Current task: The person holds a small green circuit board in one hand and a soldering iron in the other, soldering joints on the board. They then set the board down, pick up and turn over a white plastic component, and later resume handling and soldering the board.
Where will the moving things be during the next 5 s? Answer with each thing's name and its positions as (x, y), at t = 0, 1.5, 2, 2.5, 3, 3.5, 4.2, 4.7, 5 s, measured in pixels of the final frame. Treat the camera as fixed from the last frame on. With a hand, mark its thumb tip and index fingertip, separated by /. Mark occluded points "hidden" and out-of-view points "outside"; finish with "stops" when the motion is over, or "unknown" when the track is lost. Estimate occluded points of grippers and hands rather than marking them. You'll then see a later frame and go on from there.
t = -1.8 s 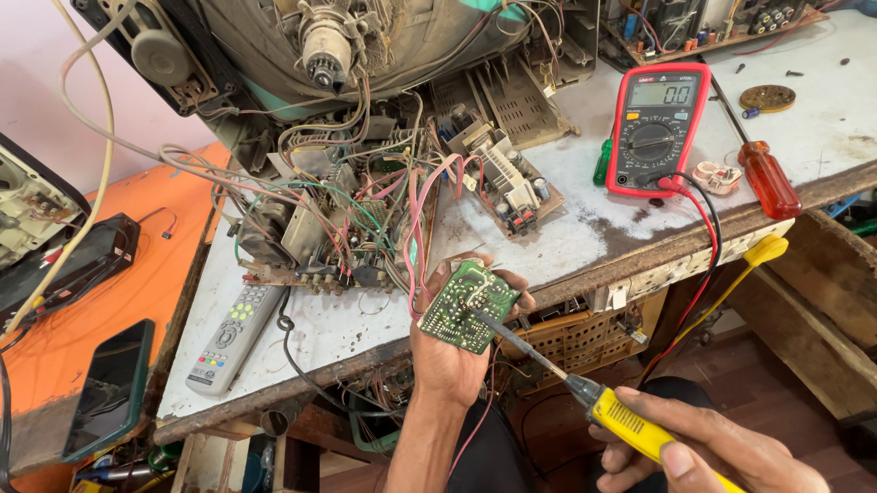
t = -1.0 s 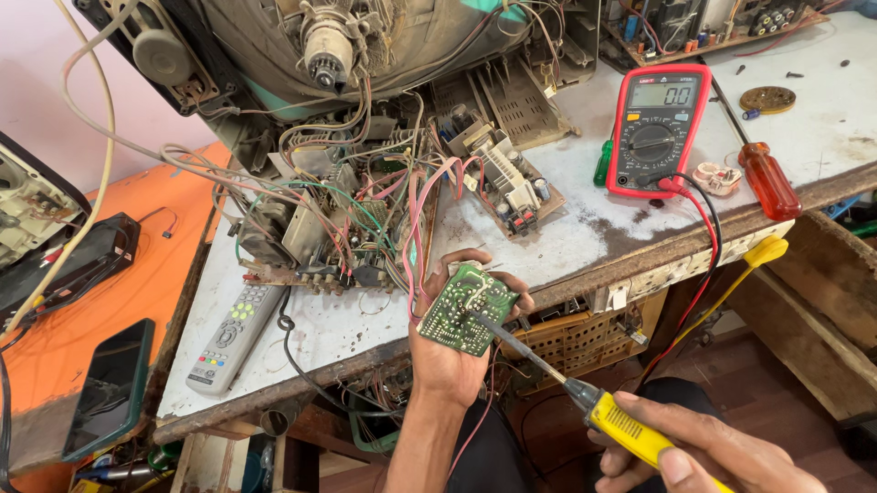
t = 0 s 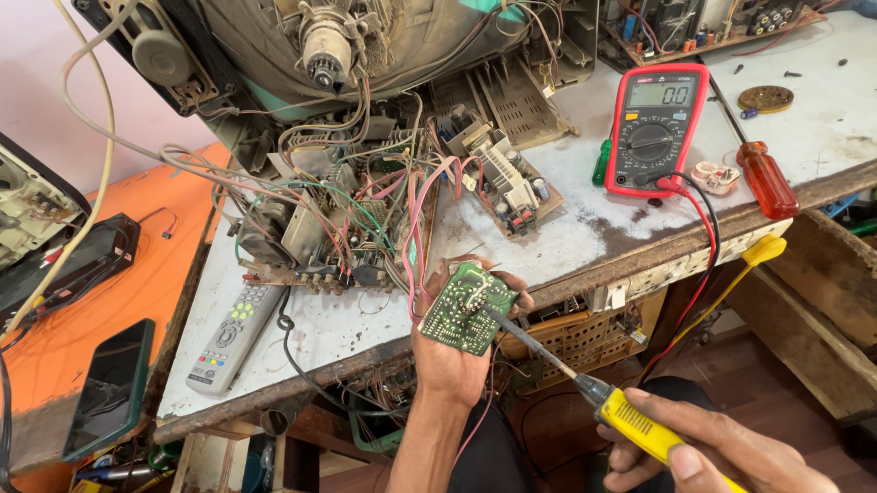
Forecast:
right hand: (673, 440)/(646, 401) (672, 451)/(646, 404) (674, 447)/(644, 401) (672, 444)/(636, 399) (668, 436)/(635, 396) (669, 441)/(636, 398) (679, 420)/(644, 388) (668, 405)/(637, 376) (655, 413)/(627, 381)

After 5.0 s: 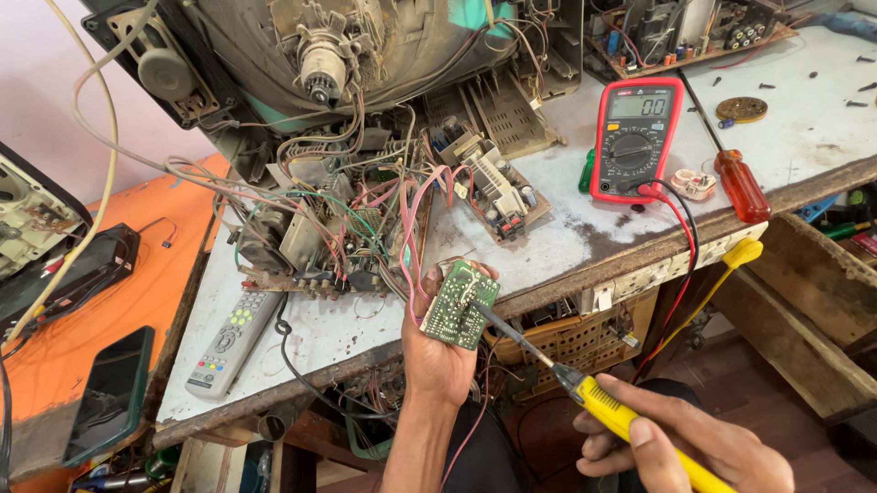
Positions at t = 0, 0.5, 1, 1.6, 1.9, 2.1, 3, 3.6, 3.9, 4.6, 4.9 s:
small green circuit board: (460, 304) (466, 308) (463, 308) (476, 277) (478, 270) (482, 274) (461, 293) (467, 298) (468, 301) (472, 292) (475, 279)
yellow soldering iron: (611, 409) (624, 413) (622, 405) (643, 374) (662, 399) (673, 388) (520, 271) (514, 270) (517, 271) (519, 265) (600, 323)
left hand: (425, 278)/(462, 264) (431, 279)/(459, 269) (431, 280)/(459, 268) (445, 246)/(470, 240) (453, 254)/(473, 248) (464, 254)/(486, 256) (396, 276)/(452, 244) (431, 269)/(462, 255) (427, 269)/(449, 270) (442, 262)/(466, 255) (452, 245)/(472, 230)
right hand: (640, 410)/(614, 381) (656, 414)/(627, 384) (663, 406)/(631, 376) (681, 375)/(642, 341) (712, 412)/(678, 360) (721, 407)/(684, 354) (455, 349)/(495, 284) (461, 342)/(501, 281) (459, 344)/(505, 286) (470, 341)/(504, 282) (610, 353)/(632, 300)

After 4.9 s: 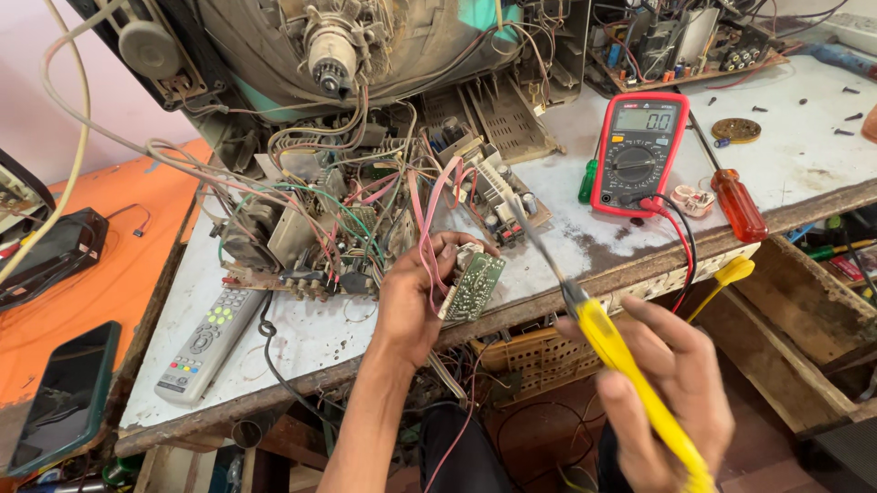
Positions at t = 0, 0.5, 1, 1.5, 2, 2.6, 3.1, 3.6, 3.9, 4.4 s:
yellow soldering iron: (606, 338) (610, 400) (600, 400) stops
left hand: (452, 250)/(472, 235) (440, 242)/(474, 241) (441, 242)/(469, 246) (436, 243)/(465, 244) (441, 243)/(470, 249) stops
right hand: (617, 371)/(638, 316) (649, 412)/(619, 380) (636, 406)/(608, 374) (637, 407)/(606, 375) (642, 407)/(607, 371) (642, 404)/(605, 370) (642, 407)/(603, 370) (641, 405)/(603, 370) (633, 409)/(604, 372) (633, 406)/(602, 369)

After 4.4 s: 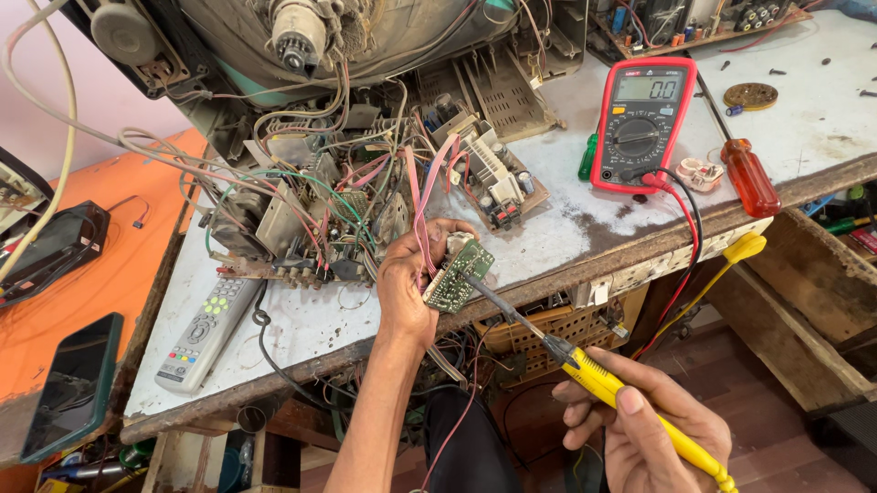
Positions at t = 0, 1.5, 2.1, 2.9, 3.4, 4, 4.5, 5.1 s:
small green circuit board: (459, 275) (459, 275) (448, 271) (436, 272) (441, 270) (428, 276) (421, 279) (415, 284)
yellow soldering iron: (598, 381) (596, 385) (579, 388) (570, 392) (576, 393) (606, 385) (556, 430) (502, 439)
left hand: (441, 232)/(465, 231) (441, 222)/(467, 231) (412, 219)/(447, 226) (402, 226)/(439, 227) (407, 232)/(433, 228) (381, 237)/(416, 226) (365, 245)/(404, 232) (360, 247)/(400, 238)
right hand: (633, 390)/(602, 352) (632, 396)/(599, 361) (612, 398)/(585, 363) (599, 402)/(574, 370) (605, 410)/(578, 376) (612, 404)/(611, 355) (557, 397)/(550, 418) (523, 405)/(528, 420)

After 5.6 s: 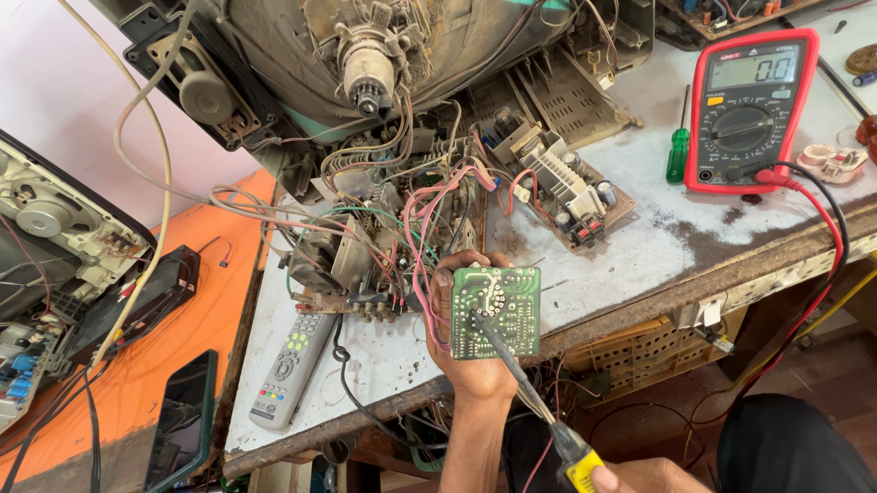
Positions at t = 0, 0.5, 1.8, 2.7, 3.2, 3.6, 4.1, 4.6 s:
yellow soldering iron: (588, 474) (610, 473) (637, 468) (660, 461) (661, 454) (662, 451) (674, 442) (675, 441)
right hand: (603, 437)/(610, 447) (624, 435)/(622, 456) (651, 488)/(641, 443) outside/(659, 452) (703, 486)/(666, 432) (708, 483)/(667, 427) (713, 465)/(684, 415) (718, 461)/(690, 418)

